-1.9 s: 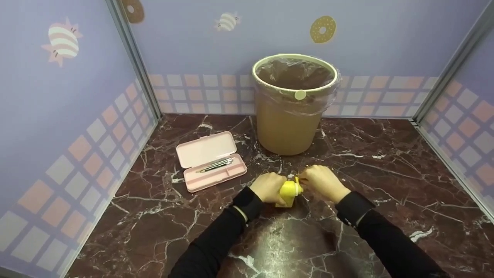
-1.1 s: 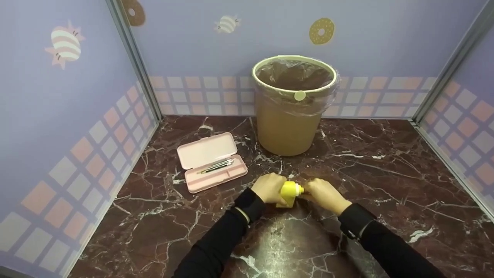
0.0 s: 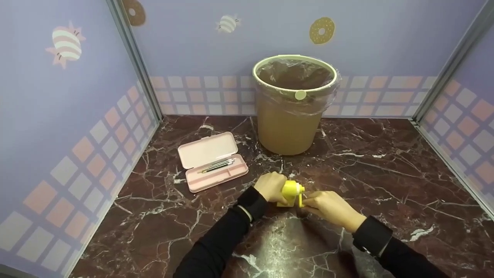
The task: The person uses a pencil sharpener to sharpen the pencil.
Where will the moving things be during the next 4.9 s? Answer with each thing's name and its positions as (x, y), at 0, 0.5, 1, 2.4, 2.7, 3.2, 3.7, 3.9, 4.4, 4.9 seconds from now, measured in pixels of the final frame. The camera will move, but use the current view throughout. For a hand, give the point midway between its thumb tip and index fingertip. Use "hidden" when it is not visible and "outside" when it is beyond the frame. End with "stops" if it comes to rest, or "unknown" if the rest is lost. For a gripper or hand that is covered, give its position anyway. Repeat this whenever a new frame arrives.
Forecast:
right hand: (301, 205) (303, 205) (304, 202) (301, 174) (301, 173) (300, 178) (299, 183) (300, 187) (300, 200) (301, 205)

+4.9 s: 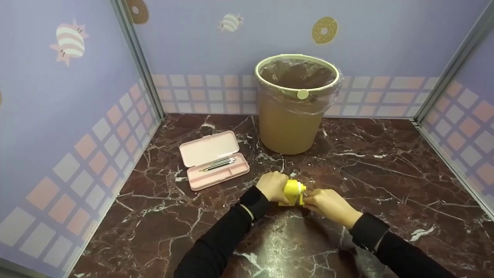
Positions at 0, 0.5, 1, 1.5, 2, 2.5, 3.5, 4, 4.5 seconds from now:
right hand: (302, 203) (303, 205) (305, 204) (306, 190) (305, 176) (302, 173) (301, 195) (300, 200) (303, 205)

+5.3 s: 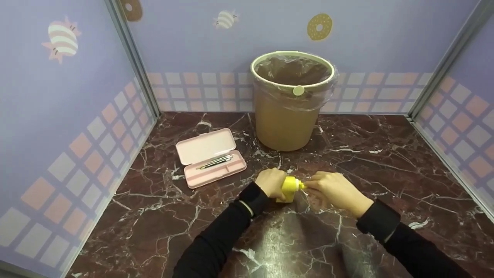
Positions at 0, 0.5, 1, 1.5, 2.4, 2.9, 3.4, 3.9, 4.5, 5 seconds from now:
right hand: (302, 186) (302, 175) (300, 170) (297, 169) (298, 191) (300, 200) (301, 196) (302, 181) (300, 168) (296, 175)

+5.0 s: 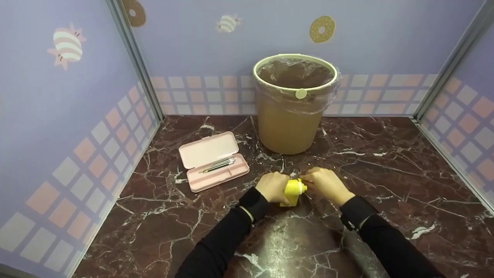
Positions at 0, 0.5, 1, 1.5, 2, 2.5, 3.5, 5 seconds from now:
right hand: (299, 179) (301, 194) (303, 204) (307, 205) (306, 190) (305, 182) (302, 173) (305, 205)

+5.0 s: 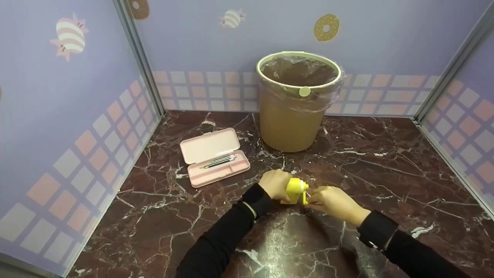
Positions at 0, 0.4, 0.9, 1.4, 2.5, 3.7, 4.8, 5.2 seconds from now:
right hand: (305, 203) (307, 194) (307, 176) (303, 171) (304, 202) (302, 172) (301, 197) (304, 189)

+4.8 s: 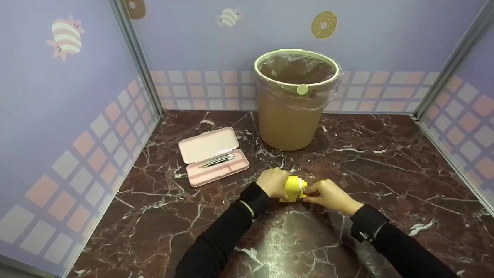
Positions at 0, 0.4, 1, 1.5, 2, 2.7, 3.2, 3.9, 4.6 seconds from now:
yellow hand-crank pencil sharpener: (292, 188) (294, 187) (304, 185) stops
left hand: (283, 188) (285, 187) (299, 185) (300, 177) (280, 180) (281, 178) (277, 178) stops
right hand: (300, 195) (303, 187) (305, 179) stops

